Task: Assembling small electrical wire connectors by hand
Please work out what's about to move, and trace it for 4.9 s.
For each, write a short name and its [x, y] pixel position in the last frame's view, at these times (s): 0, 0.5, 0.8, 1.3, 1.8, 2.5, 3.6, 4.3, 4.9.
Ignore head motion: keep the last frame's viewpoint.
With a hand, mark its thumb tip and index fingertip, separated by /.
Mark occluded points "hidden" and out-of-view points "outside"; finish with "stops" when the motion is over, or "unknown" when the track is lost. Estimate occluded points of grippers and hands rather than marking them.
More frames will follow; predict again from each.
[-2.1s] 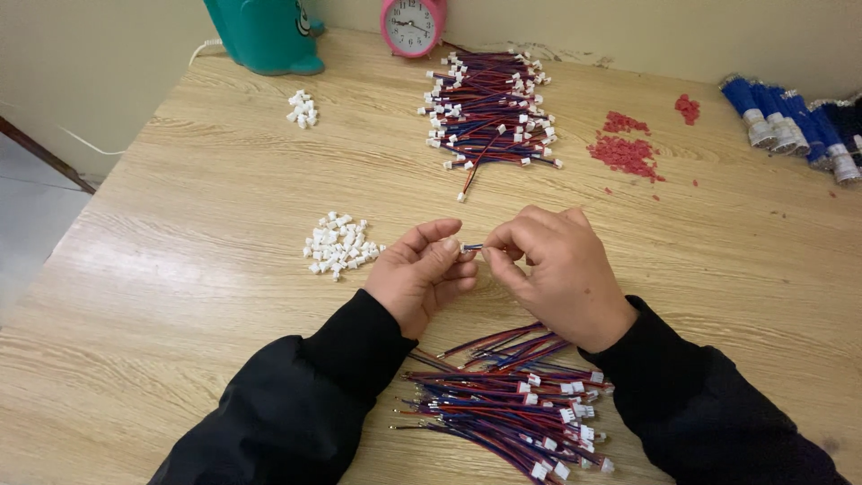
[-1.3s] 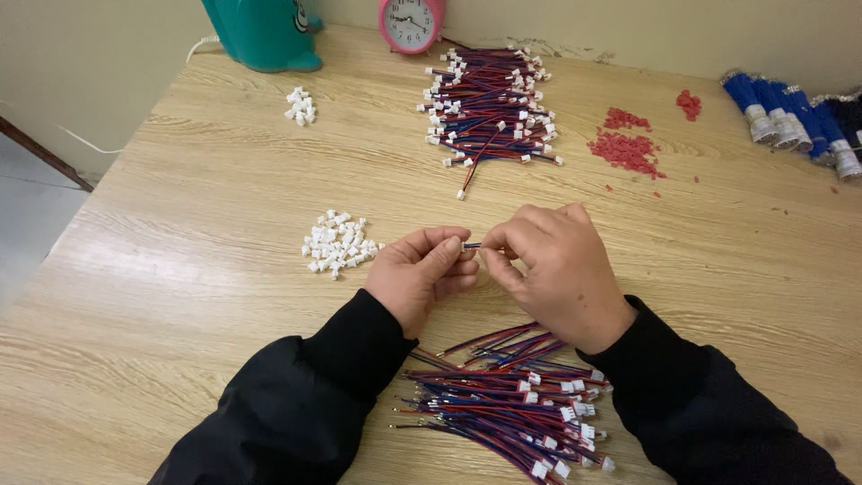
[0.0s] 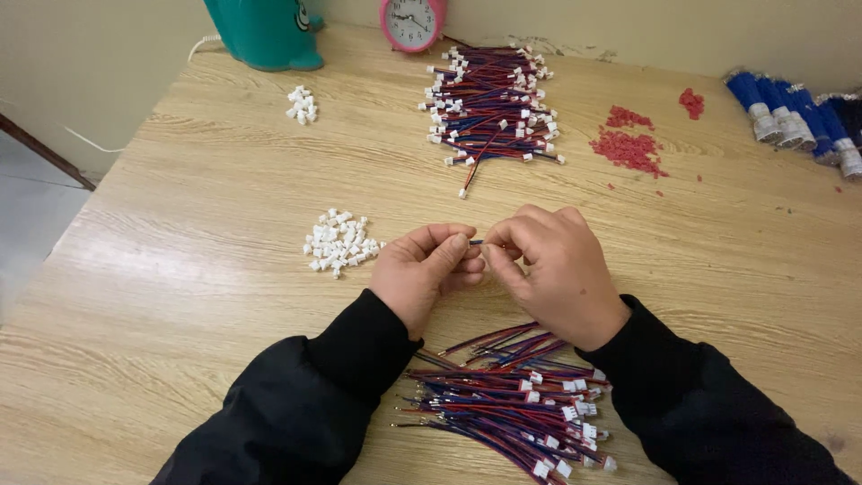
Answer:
three-wire cable with white plugs: [480, 242] [480, 245] [479, 237] [486, 197] stops
three-wire cable with white plugs: hidden hidden hidden [506, 333] [528, 320] [535, 309] [482, 256] stops
left hand: [463, 237]/[472, 231] [466, 242]/[473, 237] [463, 234]/[468, 228] [455, 227]/[461, 193] [510, 316]/[516, 285] [527, 316]/[527, 301] [467, 257]/[468, 250] [468, 259]/[468, 252] [368, 217]/[355, 204]
right hand: [483, 245]/[492, 252] [482, 249]/[489, 251] [489, 247]/[491, 247] [542, 285]/[547, 277] [541, 315]/[553, 312] [540, 309]/[544, 307] [495, 253]/[492, 259] [491, 256]/[477, 247] [496, 253]/[494, 257]

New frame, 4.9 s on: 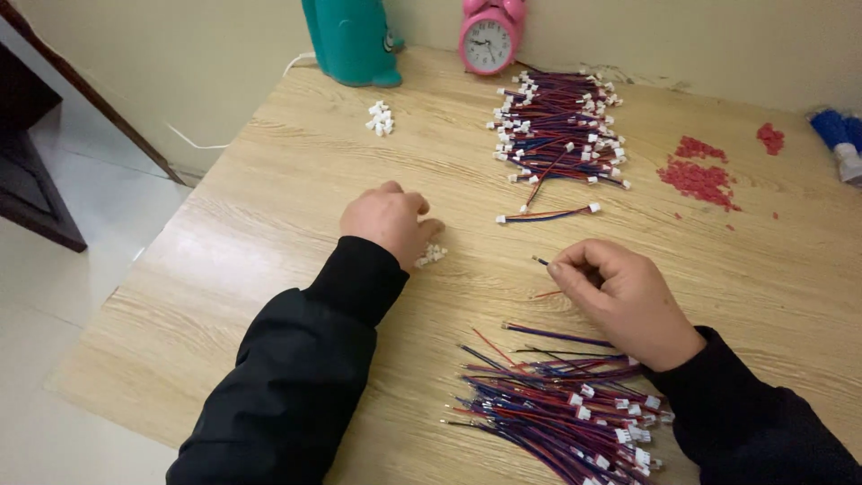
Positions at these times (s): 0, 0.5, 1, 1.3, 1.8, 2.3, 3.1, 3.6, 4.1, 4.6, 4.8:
left hand: [432, 223]/[421, 210] [486, 240]/[486, 231] [521, 263]/[528, 255] [521, 262]/[527, 257] [528, 267]/[530, 260] [528, 267]/[528, 260] [530, 269]/[535, 264] [534, 274]/[536, 270] [528, 268]/[532, 264] stops
right hand: [558, 267]/[555, 271] [556, 273]/[552, 275] [557, 274]/[557, 279] [555, 275]/[557, 281] [554, 278]/[561, 285] [555, 276]/[560, 281] [551, 280]/[551, 288] [549, 280]/[549, 287] [549, 277]/[551, 284] [545, 275]/[547, 291] [550, 282]/[550, 296]

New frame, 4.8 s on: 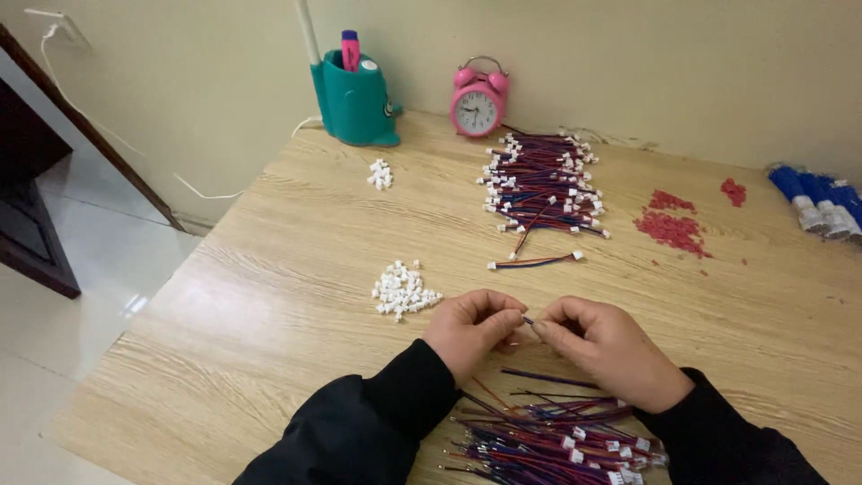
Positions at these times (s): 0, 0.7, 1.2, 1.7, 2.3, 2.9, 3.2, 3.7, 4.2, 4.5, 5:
small white connector housing: [523, 317] [516, 307] [511, 300] [508, 301] [506, 304] [515, 300] [517, 304] [520, 310] stops
left hand: [520, 313]/[520, 312] [518, 312]/[521, 306] [522, 314]/[517, 309] [522, 312]/[520, 315] [514, 313]/[519, 318] [514, 309]/[511, 293] [512, 302]/[513, 304] [514, 304]/[515, 313] [517, 307]/[520, 320] stops
right hand: [539, 327]/[540, 340] [538, 322]/[534, 328] [541, 311]/[542, 316] [535, 319]/[532, 324] [533, 316]/[529, 323] [538, 323]/[539, 322] [537, 325]/[537, 322] [532, 325]/[532, 321] [533, 333]/[531, 330] stops

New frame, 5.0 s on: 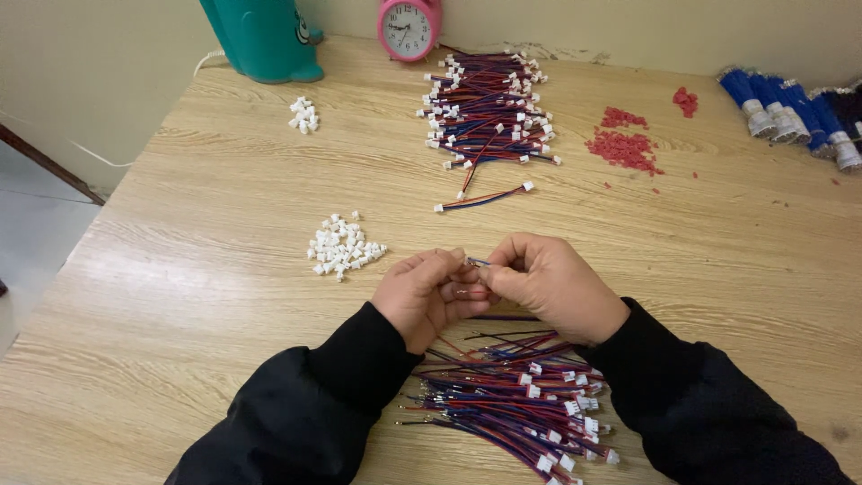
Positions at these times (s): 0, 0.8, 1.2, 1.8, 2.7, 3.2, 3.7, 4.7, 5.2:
left hand: [463, 254]/[469, 268] [460, 254]/[468, 268] [463, 254]/[470, 266] [469, 259]/[468, 271] [458, 248]/[465, 260] stops
right hand: [485, 276]/[486, 274] [484, 273]/[491, 269] [486, 273]/[489, 269] [481, 271]/[486, 268] [474, 275]/[476, 278] [478, 257]/[479, 251] [478, 260]/[483, 257] [483, 259]/[489, 259] [485, 261]/[489, 261]

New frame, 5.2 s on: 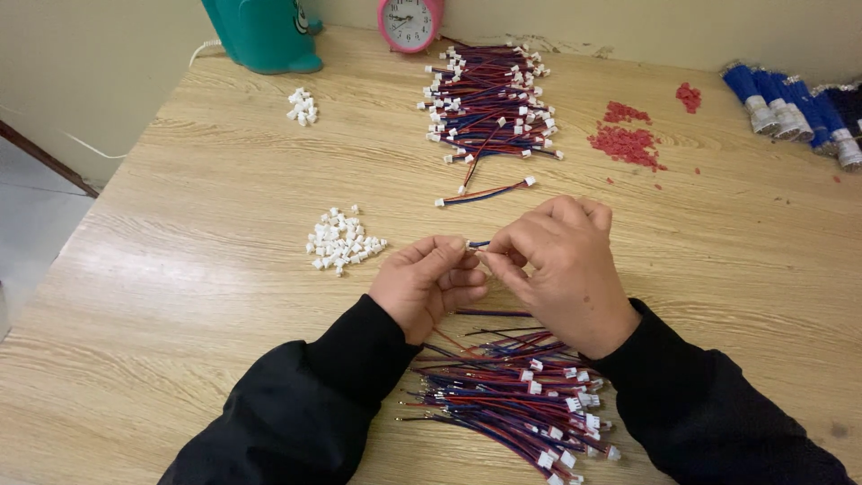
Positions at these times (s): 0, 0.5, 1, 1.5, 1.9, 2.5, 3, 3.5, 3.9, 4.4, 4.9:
three-wire cable with white plugs: [481, 245] [481, 247] [481, 250] [478, 186] stops
three-wire cable with white plugs: [506, 314] [506, 314] [506, 314] [506, 314] [540, 294] [525, 266] [518, 254] [480, 267] [480, 257] stops
small white connector housing: [466, 244] [470, 246] [449, 217] [429, 190] stops
left hand: [460, 242]/[464, 250] [464, 245]/[467, 255] [468, 246]/[472, 257] [453, 220]/[426, 195] [525, 290]/[524, 260] [492, 272]/[493, 266] [464, 258]/[472, 259] [468, 268]/[473, 267] [469, 259]/[467, 254] [472, 258]/[467, 258] [365, 199]/[347, 189]
right hand: [488, 256]/[493, 256] [482, 255]/[492, 260] [480, 256]/[490, 259] [548, 298]/[555, 287] [549, 295]/[560, 289] [555, 255]/[555, 239] [566, 245]/[563, 223] [482, 262]/[489, 274] [493, 257]/[498, 266] [497, 251]/[494, 252] [493, 258]/[495, 264]

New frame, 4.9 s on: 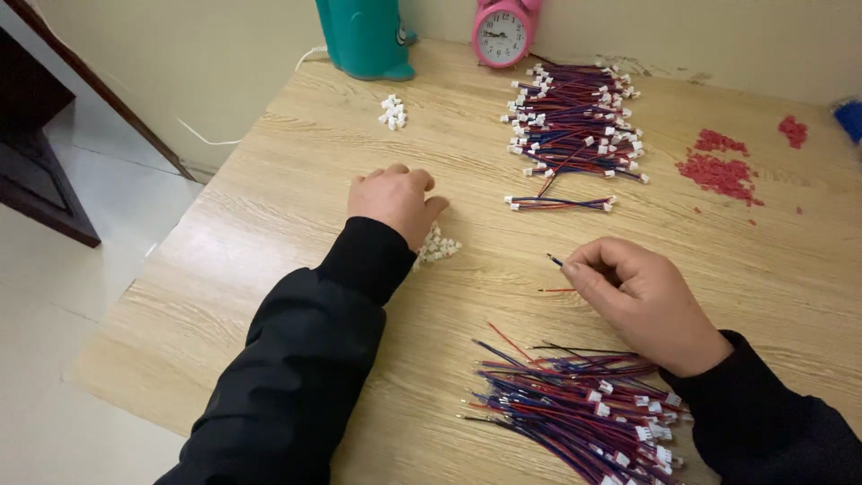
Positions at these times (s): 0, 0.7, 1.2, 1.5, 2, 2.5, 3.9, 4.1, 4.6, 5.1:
small white connector housing: hidden [524, 251] [535, 261] [537, 264] [540, 264] [540, 265] [551, 261] [551, 259] [546, 260] [543, 260]
left hand: [443, 202]/[426, 191] [525, 235]/[526, 248] [529, 239]/[536, 259] [531, 243]/[538, 261] [535, 243]/[537, 264] [536, 244]/[539, 266] [546, 262]/[548, 267] [546, 260]/[549, 264] [546, 264]/[548, 268] [536, 251]/[543, 257]

